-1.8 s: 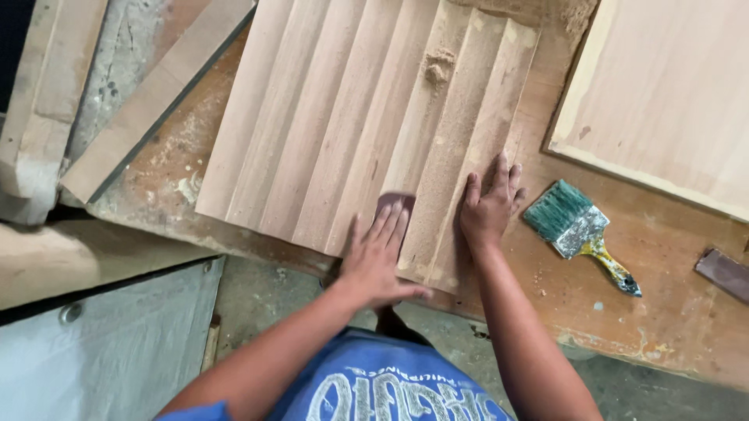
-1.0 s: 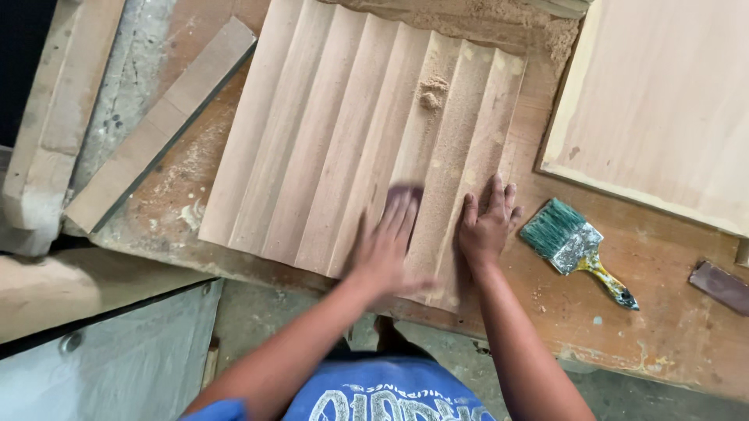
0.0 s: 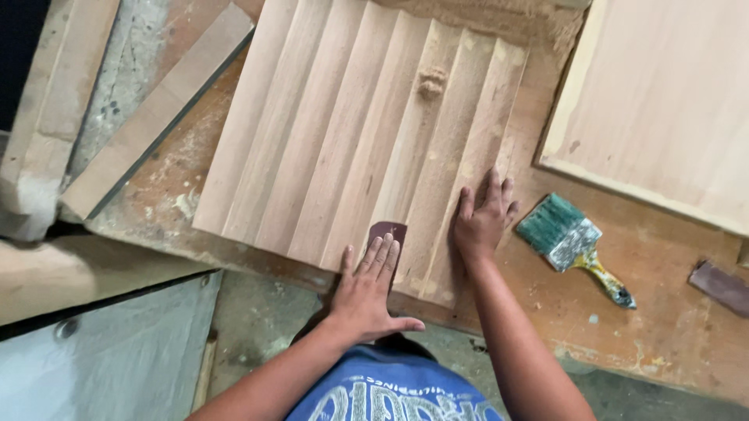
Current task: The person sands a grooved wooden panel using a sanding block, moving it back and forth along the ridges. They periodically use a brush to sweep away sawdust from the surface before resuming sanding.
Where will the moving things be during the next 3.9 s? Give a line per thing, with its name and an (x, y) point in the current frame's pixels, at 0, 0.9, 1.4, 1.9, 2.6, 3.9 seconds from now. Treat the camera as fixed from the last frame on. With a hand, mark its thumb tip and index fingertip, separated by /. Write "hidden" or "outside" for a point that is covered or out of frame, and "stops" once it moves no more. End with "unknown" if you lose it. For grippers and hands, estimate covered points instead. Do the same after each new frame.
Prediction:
maroon sandpaper block: (385, 244) (364, 253) (386, 203) (384, 210) (383, 183) (380, 206)
left hand: (423, 331)/(397, 246) (358, 265)/(360, 251) (379, 198)/(396, 168) (388, 80)/(374, 37) (365, 109)/(354, 70) (366, 116)/(362, 72)
right hand: (466, 189)/(494, 168) (362, 271)/(376, 268) (371, 218)/(384, 198) (339, 227)/(378, 200) (320, 206)/(378, 171) (318, 236)/(374, 197)

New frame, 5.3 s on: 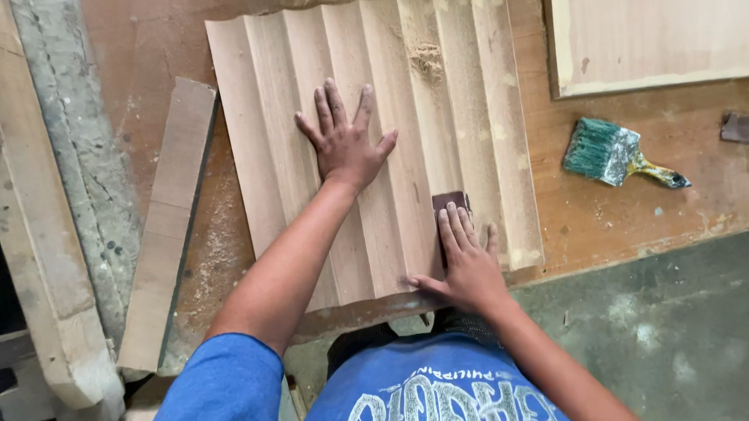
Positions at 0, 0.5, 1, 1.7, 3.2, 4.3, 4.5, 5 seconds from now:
maroon sandpaper block: (452, 218) (450, 208) (445, 170) (438, 115) (452, 144) (459, 224) (440, 118) (439, 115)
right hand: (411, 286)/(441, 215) (407, 268)/(437, 201) (391, 227)/(434, 156) (384, 169)/(421, 107) (401, 206)/(434, 136) (414, 291)/(442, 218) (387, 178)/(424, 112) (388, 176)/(423, 109)

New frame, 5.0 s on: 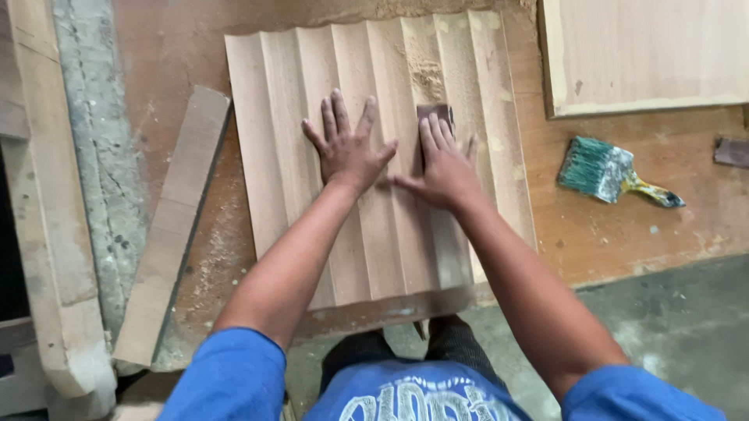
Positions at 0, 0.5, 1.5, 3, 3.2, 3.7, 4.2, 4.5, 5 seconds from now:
maroon sandpaper block: (437, 126) (440, 146) (446, 189) (457, 233) (438, 108) (468, 122) (439, 181) (453, 216) (439, 171)
left hand: (398, 143)/(371, 102) (398, 143)/(372, 102) (397, 137)/(370, 96) (400, 134)/(372, 92) (397, 132)/(373, 92) (470, 174)/(455, 163) (456, 215)/(451, 206) (502, 254)/(461, 209) (503, 220)/(444, 164)
right hand: (386, 182)/(421, 121) (391, 206)/(424, 137) (404, 254)/(430, 181) (412, 297)/(443, 231) (392, 153)/(420, 96) (485, 125)/(484, 112) (508, 189)/(532, 161) (499, 208)/(515, 201) (478, 134)/(515, 98)

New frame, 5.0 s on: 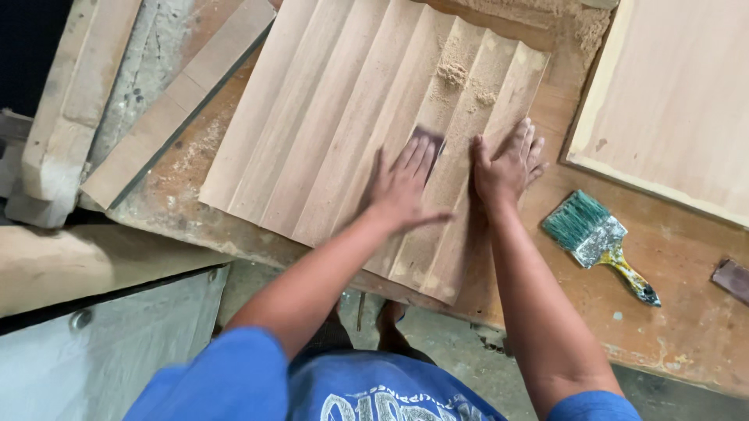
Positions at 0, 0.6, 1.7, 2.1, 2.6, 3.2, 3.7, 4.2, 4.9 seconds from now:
maroon sandpaper block: (423, 151) (426, 147) (408, 197) (402, 207) (405, 210) (434, 130) (440, 124) (436, 134) (405, 198)
left hand: (459, 220)/(431, 149) (462, 223)/(433, 149) (442, 275)/(415, 196) (430, 292)/(410, 210) (440, 284)/(412, 210) (475, 198)/(444, 128) (483, 193)/(448, 123) (477, 209)/(444, 135) (438, 279)/(412, 198)

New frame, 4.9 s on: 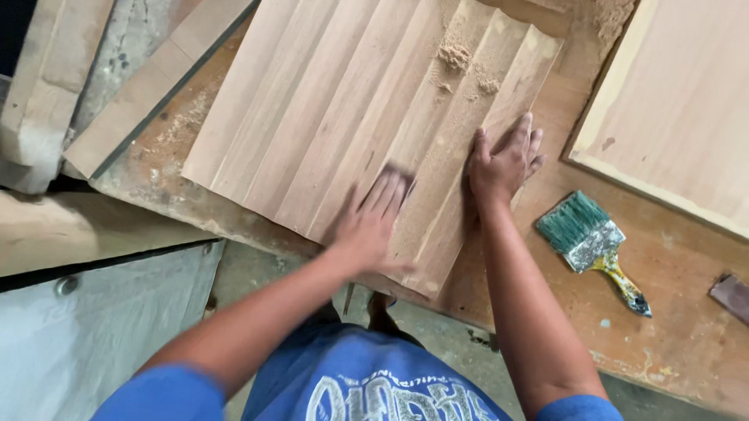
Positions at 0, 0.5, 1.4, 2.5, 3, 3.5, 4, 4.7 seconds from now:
maroon sandpaper block: (393, 187) (405, 163) (390, 196) (442, 100) (435, 113) (422, 129) (410, 154) (419, 138)
left hand: (420, 273)/(401, 187) (444, 238)/(418, 158) (421, 273)/(400, 194) (482, 175)/(450, 101) (471, 193)/(444, 115) (458, 208)/(430, 128) (452, 235)/(420, 155) (456, 214)/(430, 134)

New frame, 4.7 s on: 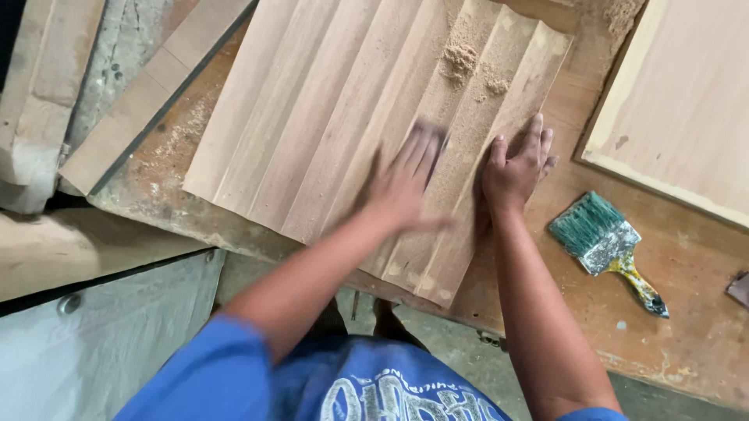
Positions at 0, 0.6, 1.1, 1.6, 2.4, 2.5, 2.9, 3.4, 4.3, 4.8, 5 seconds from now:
grooved wooden panel: (380, 123) (380, 123) (380, 123) (380, 123) (380, 123) (380, 123) (380, 123) (380, 123) (376, 132) (375, 146) (375, 146)
maroon sandpaper block: (426, 145) (428, 138) (453, 86) (331, 180) (233, 266) (239, 267) (283, 296) (212, 235) (231, 296) (318, 317) (327, 310)
green-bristled paintbrush: (610, 248) (610, 248) (610, 248) (608, 248) (392, 266) (376, 242) (431, 97) (451, 318) (554, 282) stops
left hand: (467, 223)/(437, 140) (469, 223)/(436, 140) (490, 132)/(461, 81) (306, 186)/(310, 160) (226, 275)/(222, 253) (236, 278)/(232, 257) (273, 298)/(275, 274) (204, 200)/(176, 179) (239, 261)/(231, 234) (320, 313)/(327, 276) (332, 296)/(332, 261)
right hand: (500, 139)/(541, 117) (500, 138)/(540, 117) (505, 142)/(543, 120) (612, 297)/(633, 277) (390, 281)/(397, 256) (380, 251)/(386, 231) (433, 116)/(439, 109) (459, 319)/(463, 308) (427, 294)/(453, 281) (307, 337)/(318, 337) (321, 327)/(329, 331)

